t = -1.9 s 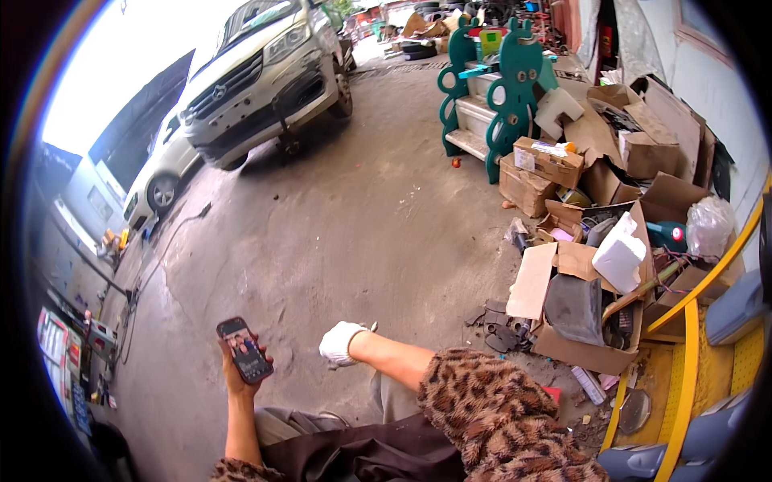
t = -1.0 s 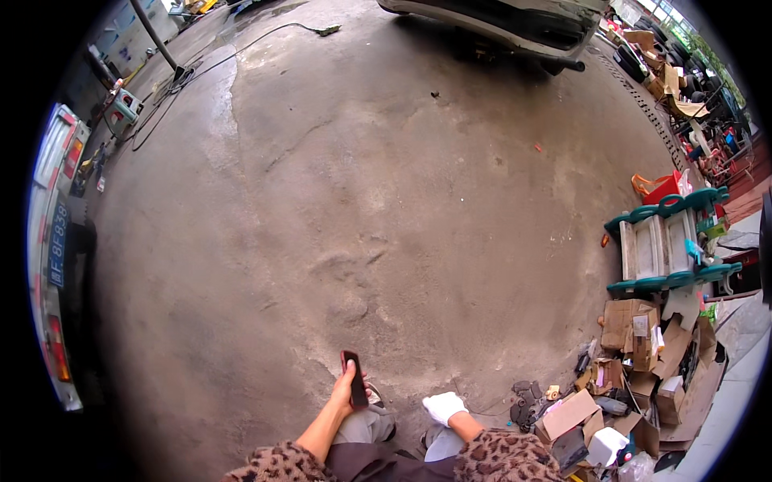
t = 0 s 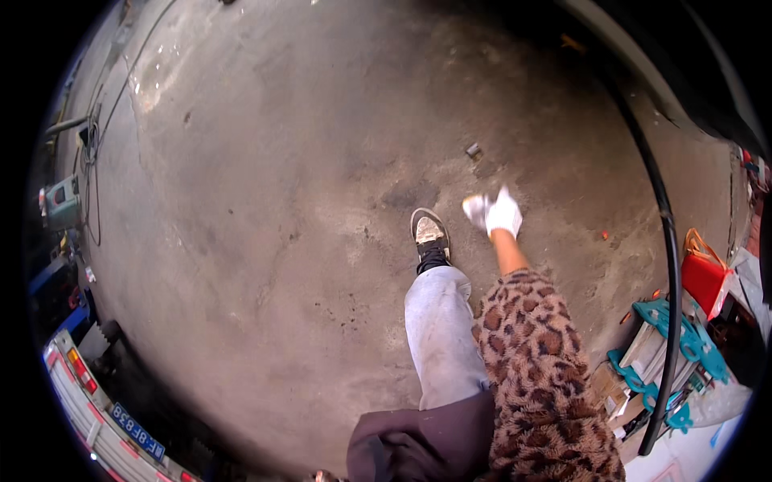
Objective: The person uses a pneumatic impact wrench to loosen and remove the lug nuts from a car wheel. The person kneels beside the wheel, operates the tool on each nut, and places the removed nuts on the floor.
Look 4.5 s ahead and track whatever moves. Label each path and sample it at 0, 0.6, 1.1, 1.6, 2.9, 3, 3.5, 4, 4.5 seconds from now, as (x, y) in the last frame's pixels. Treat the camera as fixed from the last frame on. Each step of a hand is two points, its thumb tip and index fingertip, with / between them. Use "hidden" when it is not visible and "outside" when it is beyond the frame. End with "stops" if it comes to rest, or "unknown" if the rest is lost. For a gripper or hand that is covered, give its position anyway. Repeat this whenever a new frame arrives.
white work glove with yellow cuff: (475, 210) (404, 281) hidden hidden outside stops
grey and yellow pneumatic impact wrench: outside outside outside outside (241, 3) (249, 7) (255, 22) outside outside
left hand: (350, 446)/(352, 447) (292, 460)/(305, 463) (53, 219)/(64, 228) unknown
right hand: (487, 196)/(503, 187) (418, 249)/(447, 237) unknown

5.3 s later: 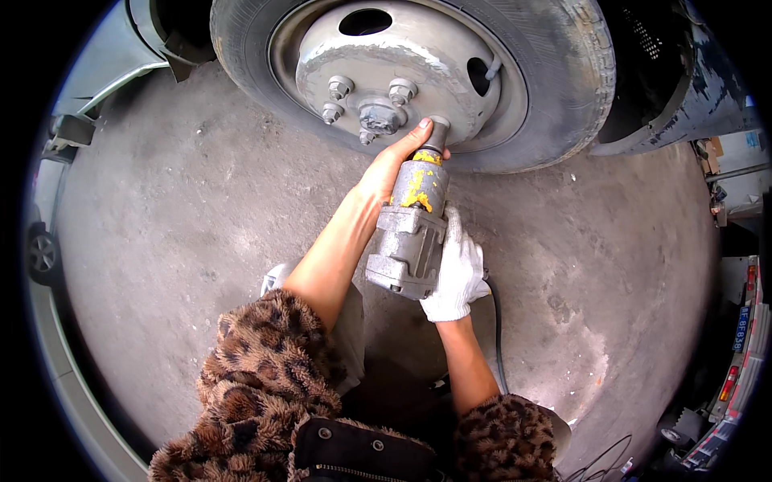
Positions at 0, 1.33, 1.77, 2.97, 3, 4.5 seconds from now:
metal impact socket: (437, 133) hidden (460, 143) (449, 134) (448, 135) (404, 266)
grey and yellow pneumatic impact wrench: (411, 227) (401, 244) (413, 226) (411, 226) (411, 227) (390, 310)
left hand: (426, 119)/(443, 149) (429, 288)/(393, 268) (412, 286)/(351, 224) (404, 253)/(352, 220) (404, 256)/(352, 223) (394, 247)/(393, 263)
right hand: (417, 245)/(454, 207) (428, 226)/(442, 188) (398, 241)/(431, 197) (406, 239)/(427, 199) (406, 241)/(428, 201) (403, 334)/(412, 304)

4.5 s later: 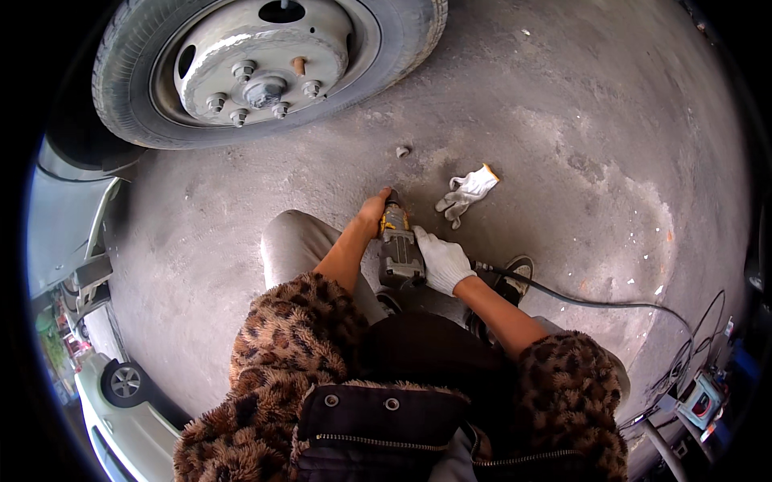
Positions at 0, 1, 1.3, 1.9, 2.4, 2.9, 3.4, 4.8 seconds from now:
white work glove with yellow cuff: (467, 193) (445, 187) (429, 154) (411, 186) (389, 155) (361, 170) (337, 166) (388, 210)
metal impact socket: (392, 198) (398, 220) (400, 228) (400, 228) (400, 228) hidden hidden hidden
grey and yellow pneumatic impact wrench: (398, 245) (418, 268) (418, 268) (418, 268) (418, 268) (418, 268) (418, 268) (410, 256)
left hand: (386, 186)/(394, 201) (432, 178)/(431, 190) (417, 160)/(416, 165) (362, 163)/(374, 180) (391, 182)/(386, 169) (358, 169)/(371, 163) (331, 147)/(351, 137) (412, 190)/(403, 195)
right hand: (425, 261)/(419, 229) (449, 171)/(450, 164) (426, 164)/(432, 157) (396, 211)/(398, 202) (397, 161)/(401, 156) (364, 194)/(364, 188) (343, 206)/(345, 201) (449, 264)/(436, 237)

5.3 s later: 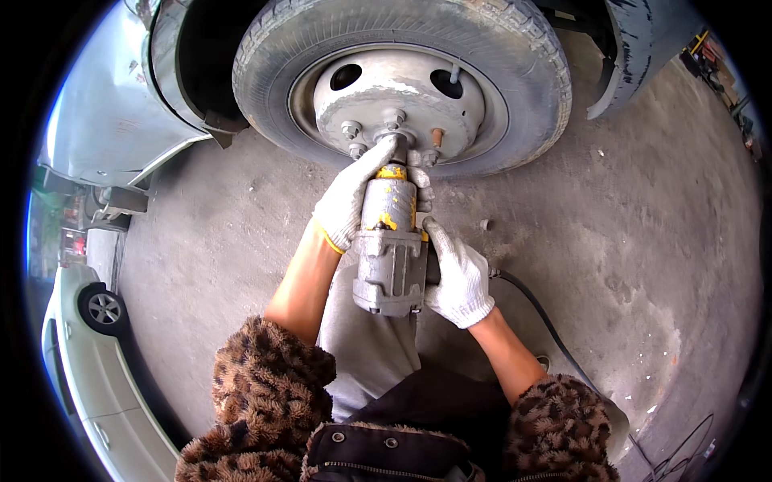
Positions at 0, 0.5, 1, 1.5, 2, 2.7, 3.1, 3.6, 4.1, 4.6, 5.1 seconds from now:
white work glove with yellow cuff: (353, 193) (355, 174) (363, 160) (359, 165) (375, 182) (462, 264) (458, 268) (450, 279) (444, 281) stops
metal impact socket: (397, 148) (395, 136) (393, 124) (389, 128) (444, 207) (481, 265) (474, 271) hidden hidden hidden hidden
grey and yellow pneumatic impact wrench: (391, 243) (387, 224) (379, 218) (384, 227) (407, 265) (477, 300) (466, 306) (449, 313) stops
left hand: (387, 141)/(418, 161) (398, 130)/(410, 146) (414, 136)/(409, 150) (411, 139)/(405, 150) (419, 152)/(417, 174) (486, 249)/(485, 263) (484, 254)/(485, 268) (478, 274)/(473, 277) (470, 274)/(468, 275) stops
right hand: (422, 274)/(429, 221) (409, 239)/(427, 194) (398, 239)/(416, 191) (399, 247)/(409, 199) (428, 275)/(425, 235) (481, 328)/(490, 300) (467, 336)/(476, 307) (456, 343)/(460, 320) (473, 235)/(477, 214) (497, 253)/(499, 241) (511, 287)/(524, 290)

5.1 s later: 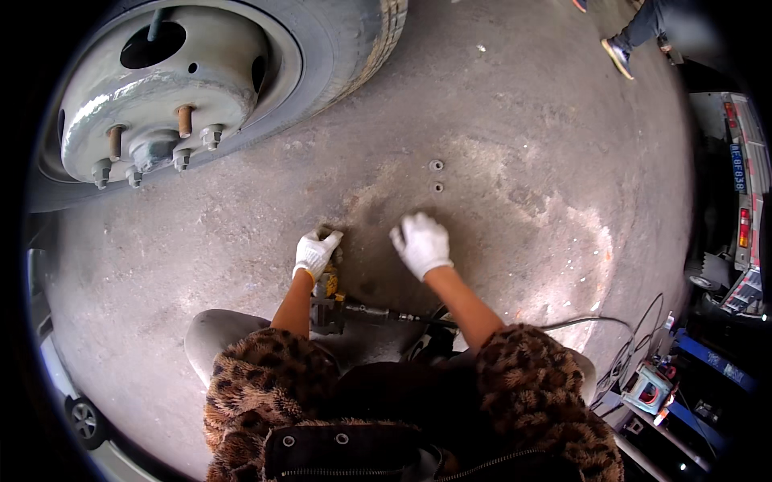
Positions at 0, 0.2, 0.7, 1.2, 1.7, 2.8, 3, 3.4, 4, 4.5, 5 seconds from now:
white work glove with yellow cuff: (315, 252) (320, 252) (304, 219) (205, 202) (210, 185) (236, 158) (232, 159) (240, 152) (231, 155) (213, 172) (223, 181)
grey and yellow pneumatic impact wrench: (327, 301) (332, 299) (325, 279) (248, 236) (253, 235) (272, 214) (267, 214) (275, 213) (270, 221) (240, 249) (265, 232)
left hand: (339, 232)/(339, 236) (344, 233)/(342, 238) (333, 198)/(335, 212) (213, 147)/(238, 149) (230, 136)/(243, 144) (259, 120)/(263, 140) (256, 119)/(260, 140) (260, 118)/(263, 139) (255, 121)/(255, 137) (244, 134)/(240, 157) (235, 135)/(251, 155)
right hand: (395, 233)/(412, 231) (362, 317)/(367, 293) (378, 302)/(365, 270) (323, 269)/(302, 214) (319, 261)/(301, 209) unknown

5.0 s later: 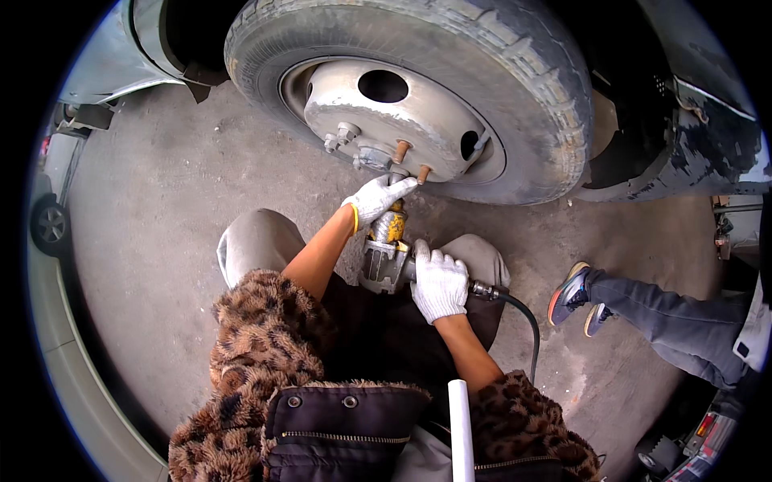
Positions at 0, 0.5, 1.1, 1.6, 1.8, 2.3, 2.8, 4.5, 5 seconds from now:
white work glove with yellow cuff: (378, 198) (382, 197) (369, 179) (376, 180) (381, 178) (380, 191) (403, 269) (318, 165) (321, 167)
grey and yellow pneumatic impact wrench: (386, 251) (379, 250) (363, 236) (368, 241) (370, 240) (367, 249) (388, 306) (336, 225) (336, 230)
left hand: (412, 180)/(403, 194) (412, 183)/(405, 193) (397, 166)/(391, 175) (405, 169)/(398, 171) (409, 169)/(398, 170) (405, 183)/(398, 194) (427, 266)/(417, 278) (356, 127)/(362, 149) (360, 135)/(368, 155)
right hand: (416, 275)/(420, 243) (407, 276)/(412, 260) (391, 256)/(395, 251) (395, 265)/(399, 249) (399, 268)/(401, 256) (390, 275)/(394, 255) (404, 328)/(411, 318) (357, 264)/(372, 218) unknown

